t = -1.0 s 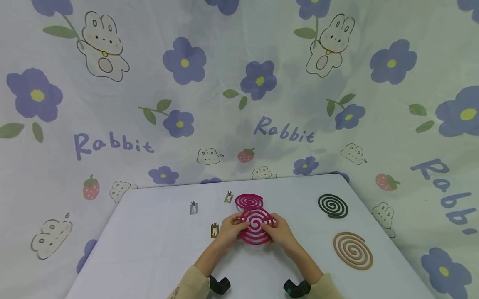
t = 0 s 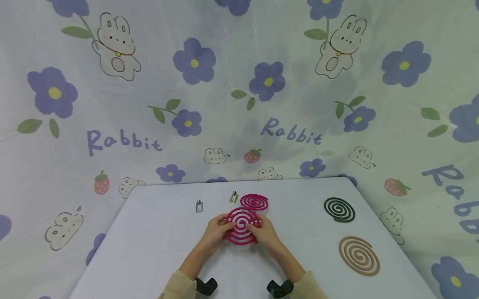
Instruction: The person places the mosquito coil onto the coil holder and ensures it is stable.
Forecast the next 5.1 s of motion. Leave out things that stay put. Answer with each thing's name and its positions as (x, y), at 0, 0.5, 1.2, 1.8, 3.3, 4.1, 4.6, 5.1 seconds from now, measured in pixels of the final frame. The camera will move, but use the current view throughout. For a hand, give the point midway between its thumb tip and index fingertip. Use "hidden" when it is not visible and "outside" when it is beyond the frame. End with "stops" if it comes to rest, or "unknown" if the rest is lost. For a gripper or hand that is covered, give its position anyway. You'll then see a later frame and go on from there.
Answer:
magenta mosquito coil: (241, 226) (234, 227) (225, 228) (220, 227) stops
left hand: (230, 222) (221, 224) (213, 225) (209, 223) stops
right hand: (243, 223) (234, 224) (226, 226) (221, 223) stops

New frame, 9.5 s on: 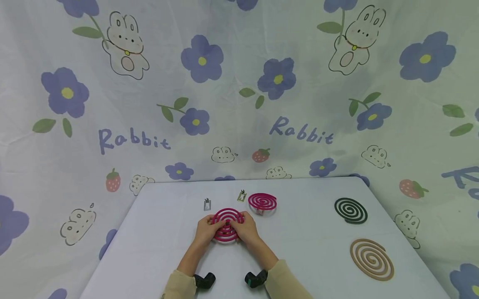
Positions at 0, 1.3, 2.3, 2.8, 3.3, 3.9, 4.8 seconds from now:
left hand: (218, 222) (217, 222) (216, 223) (213, 225) (210, 227) (201, 233) (212, 229)
right hand: (228, 222) (231, 222) (234, 224) (236, 226) (237, 228) (247, 234) (290, 228)

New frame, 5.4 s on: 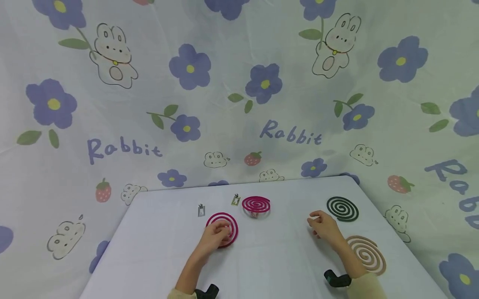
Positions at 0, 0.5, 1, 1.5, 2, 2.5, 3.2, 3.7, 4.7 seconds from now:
dark green mosquito coil: (342, 208) (342, 208) (342, 208) (343, 208) (342, 208) (341, 208) (336, 208) (329, 208) (314, 213)
left hand: (225, 230) (234, 228) (242, 229) (246, 230) (249, 232) (254, 231) (260, 233) (263, 234) (272, 233)
right hand: (307, 221) (319, 214) (327, 213) (330, 213) (333, 216) (332, 217) (329, 218) (323, 220) (308, 226)

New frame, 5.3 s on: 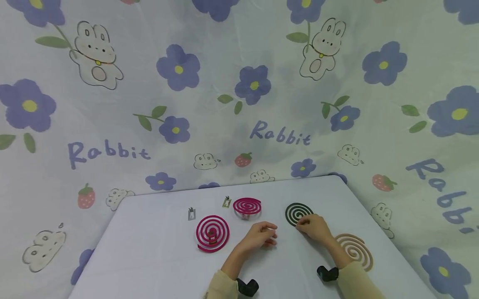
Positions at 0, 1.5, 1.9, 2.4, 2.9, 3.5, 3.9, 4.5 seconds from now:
dark green mosquito coil: (299, 215) (293, 220) (293, 220) (293, 221) (292, 221) (294, 223) (291, 224) (286, 229)
left hand: (272, 233) (277, 221) (275, 218) (275, 219) (275, 223) (278, 224) (278, 223) (274, 227)
right hand: (295, 229) (294, 220) (299, 219) (301, 221) (300, 222) (302, 220) (297, 218) (289, 224)

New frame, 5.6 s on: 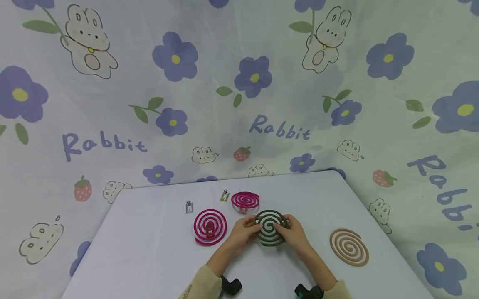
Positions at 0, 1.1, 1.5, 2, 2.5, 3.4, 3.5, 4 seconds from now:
dark green mosquito coil: (270, 228) (251, 230) (243, 227) (229, 216) (224, 205) (212, 168) (213, 168) (214, 172)
left hand: (258, 225) (240, 223) (233, 220) (218, 210) (212, 198) (202, 163) (202, 164) (204, 168)
right hand: (272, 225) (251, 227) (244, 223) (229, 213) (223, 204) (211, 167) (212, 167) (214, 171)

